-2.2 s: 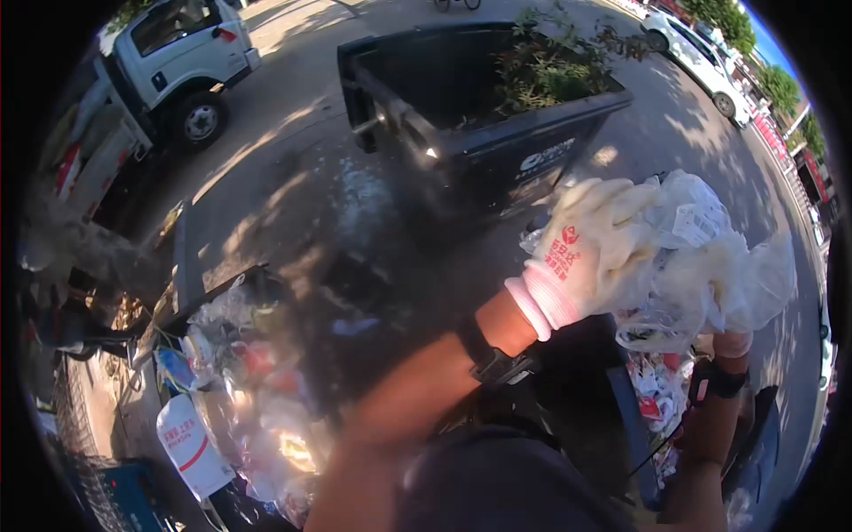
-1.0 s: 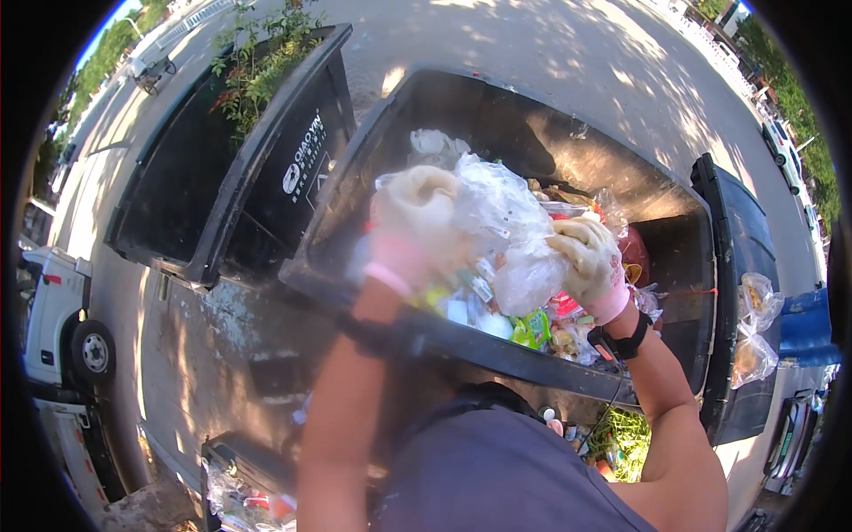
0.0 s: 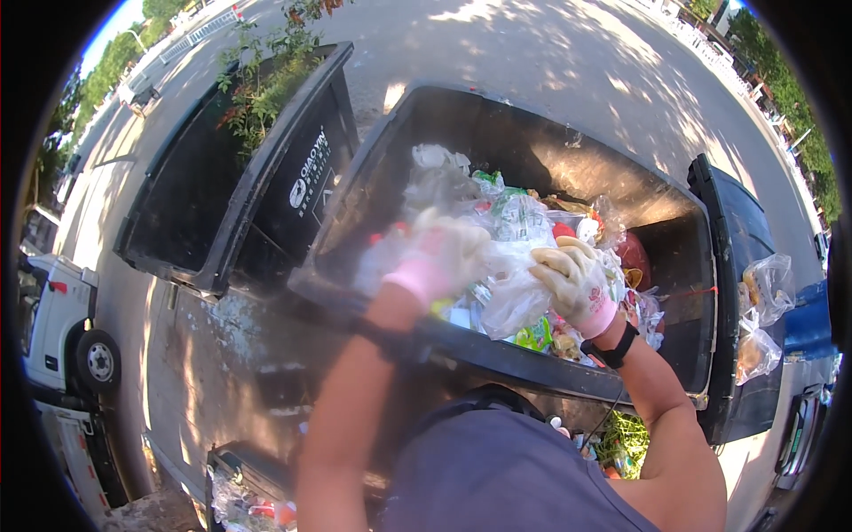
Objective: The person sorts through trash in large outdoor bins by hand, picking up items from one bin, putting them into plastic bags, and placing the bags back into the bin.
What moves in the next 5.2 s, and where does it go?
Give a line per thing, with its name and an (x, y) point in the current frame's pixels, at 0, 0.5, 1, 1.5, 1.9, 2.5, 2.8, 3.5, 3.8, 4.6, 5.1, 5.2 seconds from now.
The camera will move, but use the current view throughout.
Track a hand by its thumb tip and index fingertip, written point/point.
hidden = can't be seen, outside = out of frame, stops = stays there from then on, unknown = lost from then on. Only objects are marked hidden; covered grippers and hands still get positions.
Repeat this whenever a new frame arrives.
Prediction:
crumpled white plastic bag bundle: (519, 295) (522, 289) (504, 293) (454, 291) (362, 321) (281, 441) (259, 454) (300, 505) (317, 504) outside outside outside
clear plastic bag with printed wrappers: (499, 253) (449, 216) (441, 226) hidden hidden hidden hidden hidden hidden hidden hidden hidden
clear plastic bag of takeaway waste: hidden hidden hidden hidden outside outside outside outside (307, 523) outside (253, 531) (246, 529)
left hand: (486, 262)/(490, 228) (409, 254)/(402, 249) (411, 241)/(416, 230) (443, 320)/(423, 244) (365, 323)/(339, 274) (268, 434)/(257, 421) (263, 457)/(242, 442) outside outside outside outside outside
right hand: (551, 278)/(536, 269) (555, 277)/(541, 268) (514, 278)/(512, 262) (461, 268)/(453, 257) (359, 313)/(349, 299) (285, 450)/(242, 415) (250, 455)/(236, 439) (276, 502)/(274, 497) (307, 509)/(305, 503) outside outside outside

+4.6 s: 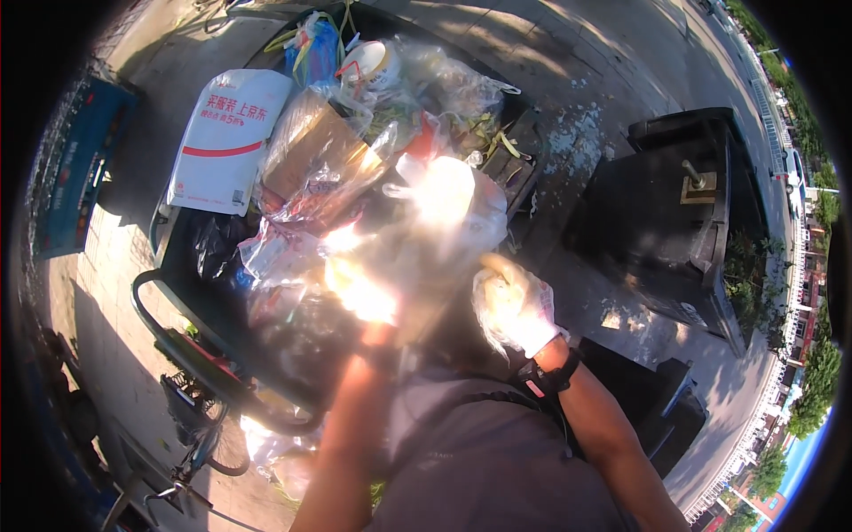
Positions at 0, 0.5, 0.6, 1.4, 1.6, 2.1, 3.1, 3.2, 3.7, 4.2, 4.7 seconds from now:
crumpled white plastic bag bundle: (498, 317) (525, 301) (527, 318) (699, 443) (689, 469) (649, 494) (626, 497) (624, 496) (603, 504) (622, 492) (600, 521)
clear plastic bag of takeaway waste: (453, 206) (519, 209) (543, 214) (741, 406) (728, 444) (677, 473) (648, 468) (644, 471) (637, 479) (643, 468) (637, 462)
brown paper food tray: hidden hidden hidden hidden hidden hidden (643, 476) (638, 479) (632, 486) (636, 477) (630, 495)
left hand: (414, 239)/(415, 237) (485, 244)/(487, 238) (516, 244)/(517, 238) (731, 424)/(732, 414) (718, 460)/(719, 450) (670, 487)/(675, 473) (661, 452)/(656, 451) (658, 458)/(653, 458) (648, 473)/(652, 475) (634, 457)/(637, 459) (649, 462)/(649, 459)
right hand: (486, 278)/(486, 268) (510, 283)/(511, 249) (525, 291)/(536, 255) (706, 417)/(716, 421) (707, 451)/(711, 453) (664, 491)/(667, 491) (634, 495)/(638, 491) (631, 496)/(633, 493) (622, 506)/(625, 498) (631, 489)/(628, 485) (615, 517)/(617, 511)

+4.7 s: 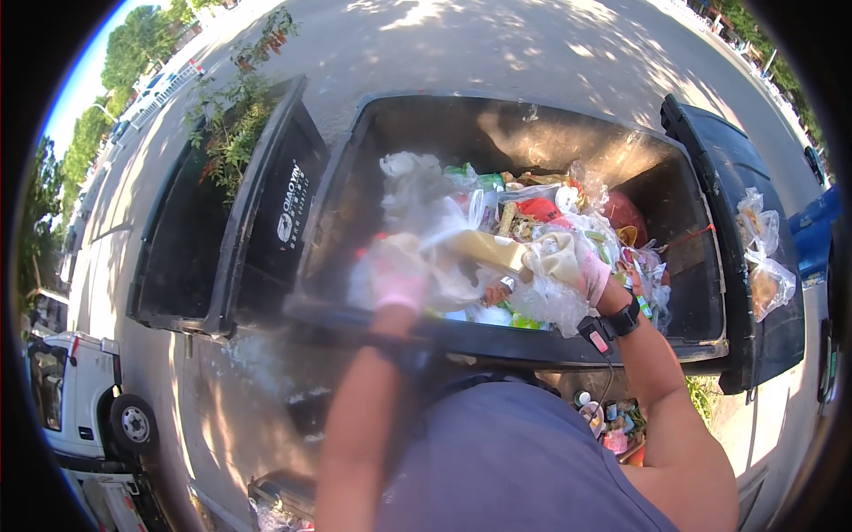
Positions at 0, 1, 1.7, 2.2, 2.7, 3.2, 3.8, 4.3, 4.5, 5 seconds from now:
crumpled white plastic bag bundle: (552, 286) (587, 324) (624, 301) (612, 377) (616, 496) (510, 360) (525, 304) (529, 305) (533, 305) (521, 314)
clear plastic bag of takeaway waste: (439, 253) (425, 283) (426, 273) (428, 283) (424, 286) (480, 261) (463, 251) (456, 252) (461, 235) (452, 252)
brown paper food tray: (486, 251) (527, 309) (549, 248) (568, 287) (668, 453) hidden hidden hidden hidden hidden
left hand: (420, 252)/(419, 251) (395, 281)/(392, 274) (393, 278)/(397, 269) (405, 281)/(406, 275) (390, 282)/(395, 277) (420, 255)/(428, 243) (428, 251)/(412, 229) (406, 234)/(407, 233) (421, 230)/(420, 229) (439, 221)/(443, 224)
right hand: (539, 247)/(528, 252) (585, 282)/(566, 290) (589, 306)/(584, 291) (571, 363)/(577, 351) (633, 486)/(649, 481) (502, 340)/(502, 309) (515, 276)/(514, 263) (528, 271)/(522, 259) (536, 270)/(531, 263) (518, 288)/(522, 270)

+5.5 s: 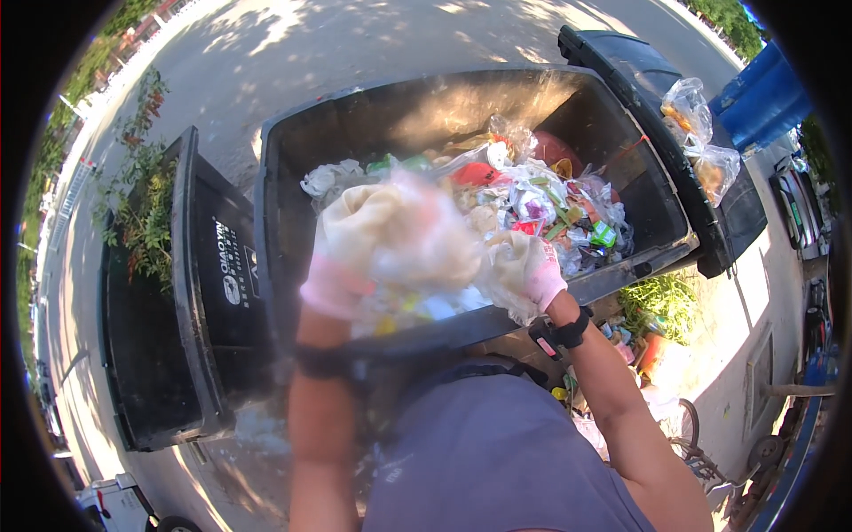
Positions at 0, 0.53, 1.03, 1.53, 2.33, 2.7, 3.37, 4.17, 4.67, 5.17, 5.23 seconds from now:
crumpled white plastic bag bundle: (506, 277) (545, 261) (524, 260) (552, 259) (528, 287) (534, 288) (546, 291) (568, 275) (579, 267) (554, 284) (553, 285)
clear plastic bag of takeaway waste: (426, 237) (461, 224) (450, 215) (475, 225) (476, 207) (496, 202) (524, 231) (524, 239) (556, 239) (532, 237) (532, 238)
left hand: (391, 194)/(402, 198) (401, 208)/(403, 210) (414, 192)/(418, 192) (417, 192)/(418, 195) (528, 236)/(528, 229) (547, 268)/(554, 248) (478, 254)/(489, 238) (463, 254)/(475, 239) (448, 257)/(438, 255) (514, 247)/(511, 215) (514, 249)/(513, 224)
right hand: (502, 253)/(500, 247) (540, 225)/(537, 218) (537, 224)/(531, 219) (537, 221)/(537, 214) (511, 248)/(513, 229) (541, 251)/(536, 242) (564, 243)/(542, 227) (575, 230)/(568, 221) (571, 240)/(566, 225) (550, 251)/(536, 233) (547, 253)/(534, 236)

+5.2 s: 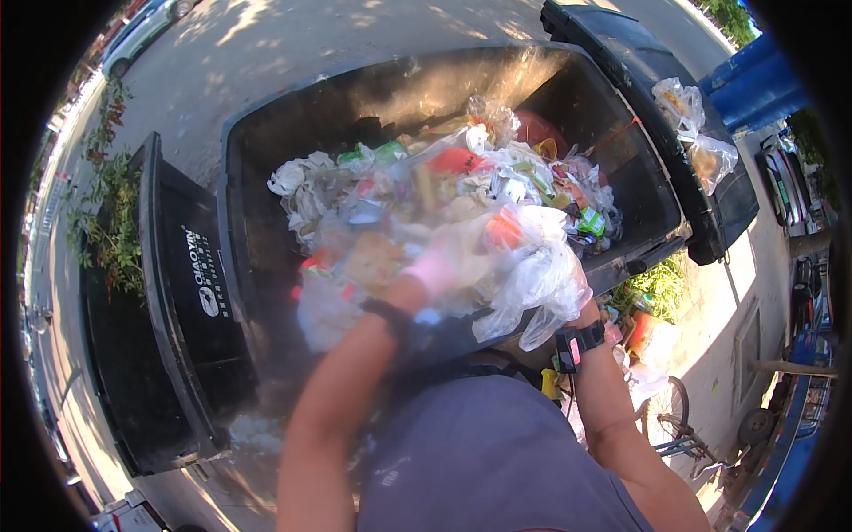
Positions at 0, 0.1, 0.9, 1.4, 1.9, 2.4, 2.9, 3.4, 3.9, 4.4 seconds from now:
crumpled white plastic bag bundle: (543, 290) (543, 290) (560, 296) (584, 285) (557, 282) (586, 269) (542, 293) (530, 314) (532, 321) (557, 313)
clear plastic bag of takeaway waste: (519, 239) (519, 240) (534, 234) (537, 250) (506, 233) (528, 238) (498, 263) hidden hidden hidden
small black plastic bag: hidden hidden (495, 240) (428, 246) (394, 181) (297, 165) (425, 209) (503, 240) (486, 279) (525, 262)
thin beige plastic bag: hidden hidden hidden hidden hidden (346, 216) (380, 229) (433, 250) (450, 239) (455, 255)
left hand: (500, 252)/(496, 216) (499, 255)/(497, 224) (487, 238)/(481, 215) (403, 236)/(410, 221) (373, 205)/(393, 192) (310, 212)/(323, 207) (389, 222)/(386, 215) (505, 296)/(507, 275) (448, 240)/(455, 216) (471, 287)/(461, 243)
right hand: (539, 255)/(523, 234) (536, 257)/(521, 237) (569, 253)/(558, 242) (593, 250)/(588, 234) (578, 238)/(563, 215) (604, 238)/(586, 219) (536, 254)/(525, 250) (523, 260)/(509, 249) (520, 280)/(514, 271) (548, 280)/(551, 268)

